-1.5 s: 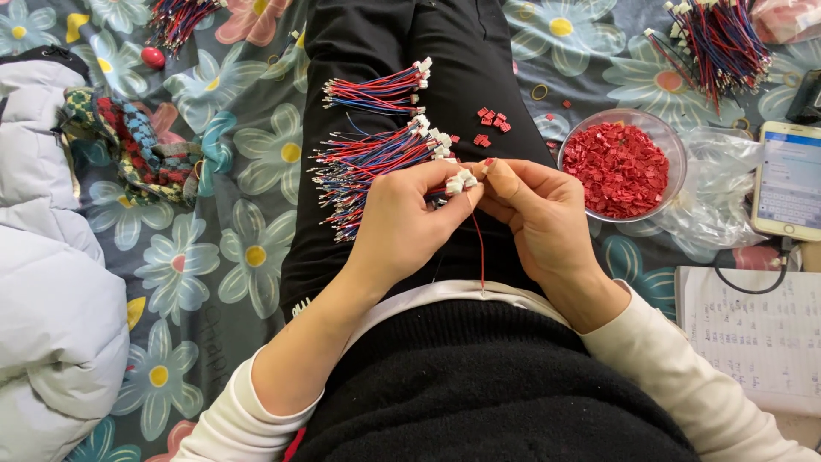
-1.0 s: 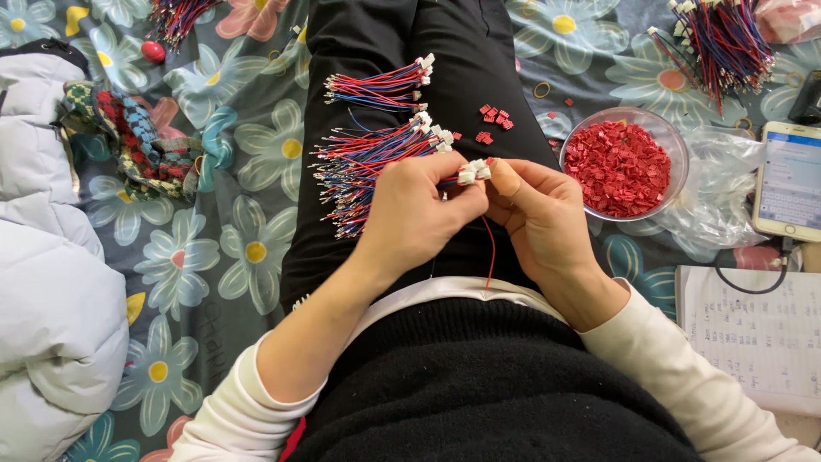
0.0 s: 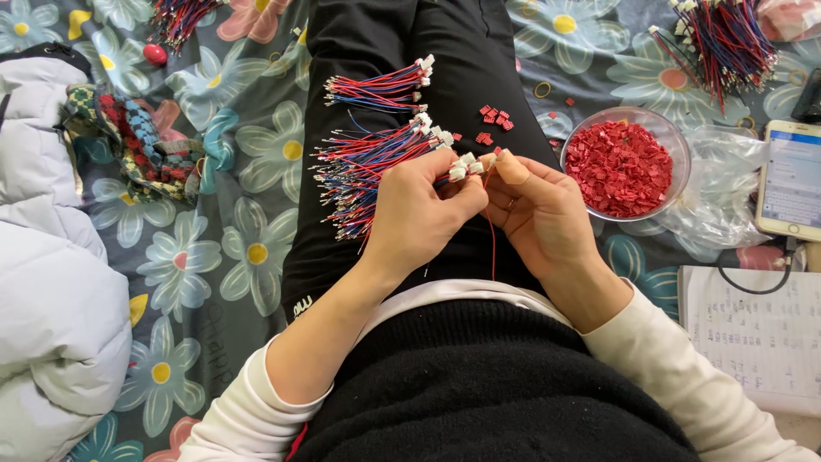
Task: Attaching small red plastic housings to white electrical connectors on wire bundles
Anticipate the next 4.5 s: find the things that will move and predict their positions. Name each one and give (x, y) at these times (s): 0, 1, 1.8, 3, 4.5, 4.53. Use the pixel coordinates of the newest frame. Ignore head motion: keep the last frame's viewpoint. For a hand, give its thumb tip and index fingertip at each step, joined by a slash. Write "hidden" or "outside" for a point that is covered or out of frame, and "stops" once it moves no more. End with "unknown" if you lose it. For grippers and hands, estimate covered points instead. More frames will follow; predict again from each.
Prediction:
bunch of red and blue wires with white connectors: (462, 168) (446, 166) (415, 158) (276, 28) (420, 130) (423, 134)
single red and dark wire lead with white connector: (490, 212) (492, 224) (445, 208) (448, 144) (456, 156) (456, 159)
left hand: (475, 185)/(467, 196) (463, 182)/(436, 202) (434, 181)/(420, 189) (280, 32)/(273, 38) (425, 140)/(416, 141) (424, 144)/(421, 142)
right hand: (503, 155)/(486, 161) (488, 165)/(472, 166) (484, 177)/(463, 153) (479, 110)/(470, 117) (467, 136)/(454, 138) (467, 140)/(452, 142)

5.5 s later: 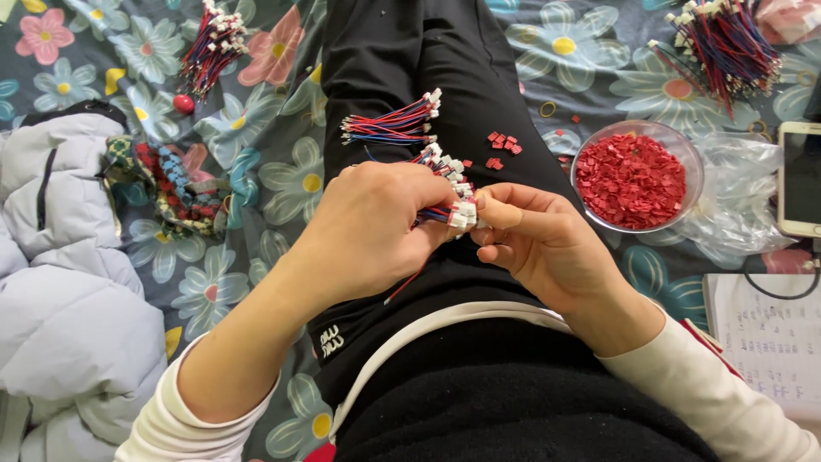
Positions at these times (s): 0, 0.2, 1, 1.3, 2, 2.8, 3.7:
bunch of red and blue wires with white connectors: (457, 214) (452, 216) (433, 214) (435, 220) (427, 225) (419, 224) (434, 240)
left hand: (450, 223)/(440, 223) (455, 223)/(430, 233) (451, 226)/(445, 225) (446, 226)/(441, 232) (445, 231)/(442, 234) (440, 226)/(446, 213) (451, 250)/(453, 222)
right hand: (483, 205)/(470, 206) (477, 205)/(465, 210) (478, 207)/(469, 209) (470, 208)/(464, 217) (467, 215)/(462, 221) (466, 216)/(455, 221) (468, 218)/(472, 187)

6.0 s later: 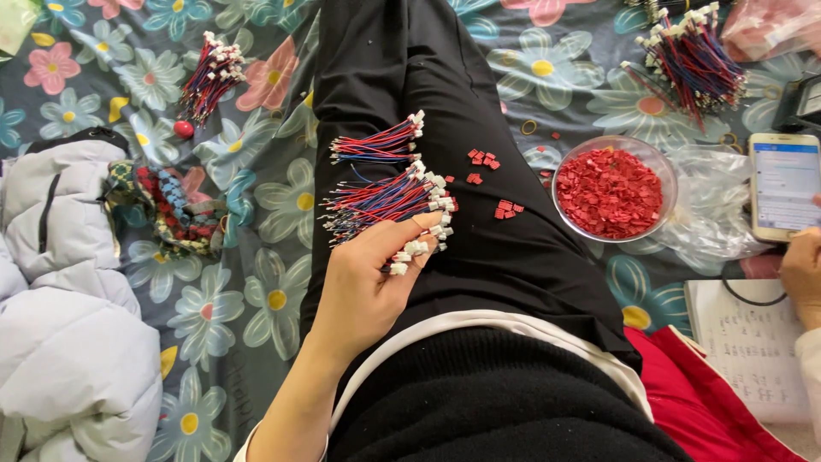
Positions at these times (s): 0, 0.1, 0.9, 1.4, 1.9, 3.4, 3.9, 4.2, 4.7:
bunch of red and blue wires with white connectors: (405, 257) (405, 258) (423, 262) (423, 264) (427, 263) (427, 265) stops
left hand: (430, 247)/(440, 215) (429, 251)/(440, 219) (445, 259)/(457, 228) (445, 262)/(458, 229) (448, 261)/(461, 232) (447, 265)/(460, 234) (451, 265)/(464, 236) stops

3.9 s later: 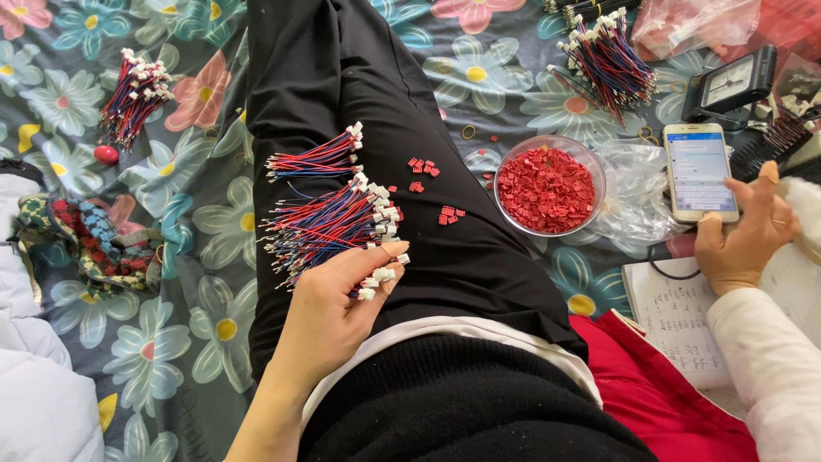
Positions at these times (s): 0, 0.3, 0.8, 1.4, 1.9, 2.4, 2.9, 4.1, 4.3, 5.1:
right hand: (712, 223)/(770, 166) (700, 222)/(741, 160) (717, 222)/(767, 165) (703, 229)/(732, 176) (705, 218)/(750, 162) (706, 220)/(750, 163) (690, 225)/(724, 169) (701, 219)/(750, 162) (703, 219)/(749, 162) (714, 231)/(752, 173)

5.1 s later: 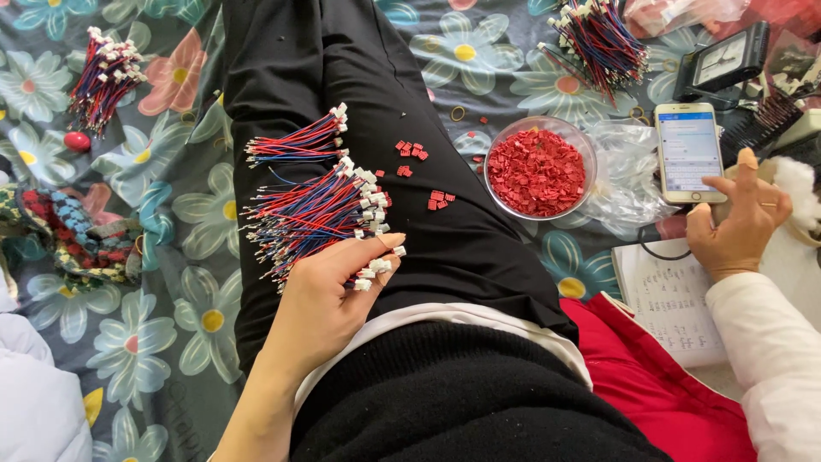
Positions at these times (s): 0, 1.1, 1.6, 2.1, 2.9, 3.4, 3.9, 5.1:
bunch of red and blue wires with white connectors: (369, 272) (368, 273) (368, 274) (369, 273) (366, 271) (246, 204) (435, 203) (379, 163)
left hand: (394, 268)/(403, 240) (390, 269)/(399, 241) (389, 270)/(399, 242) (392, 270)/(401, 242) (388, 271)/(396, 242) (275, 186)/(302, 200) (428, 211)/(420, 205) (394, 184)/(391, 157)
right hand: (705, 212)/(744, 153) (706, 200)/(764, 142) (704, 203)/(758, 142) (693, 201)/(737, 143) (709, 195)/(771, 141) (601, 128)/(591, 121) (491, 160)/(482, 150) (411, 218)/(420, 131)

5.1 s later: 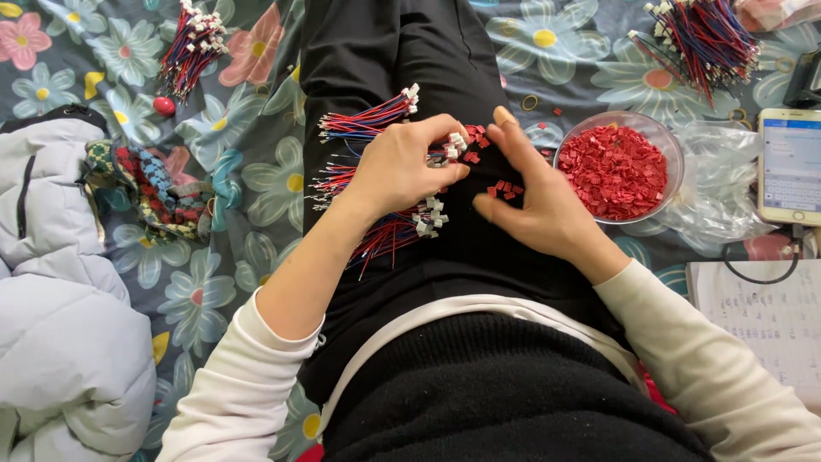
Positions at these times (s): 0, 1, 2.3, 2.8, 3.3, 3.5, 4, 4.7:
bunch of red and blue wires with white connectors: (449, 149) (445, 122) (475, 217) (459, 213) (459, 226) (454, 223) (433, 221) (445, 233)
single blue and red wire lead with white connector: hidden (468, 225) (490, 206) (478, 204) (474, 209) (473, 212) stops
left hand: (462, 171)/(462, 144) (447, 135)/(441, 132) (487, 224)/(482, 203) (478, 220)/(484, 198) (460, 227)/(471, 211) (463, 234)/(471, 212) (456, 230)/(461, 209) (456, 226)/(468, 217)
right hand: (476, 208)/(496, 118) (477, 238)/(475, 218) (493, 212)/(476, 209) (493, 203)/(475, 203) (484, 218)/(465, 210) (478, 221)/(460, 203) (478, 219)/(463, 219) (479, 217)/(466, 217)

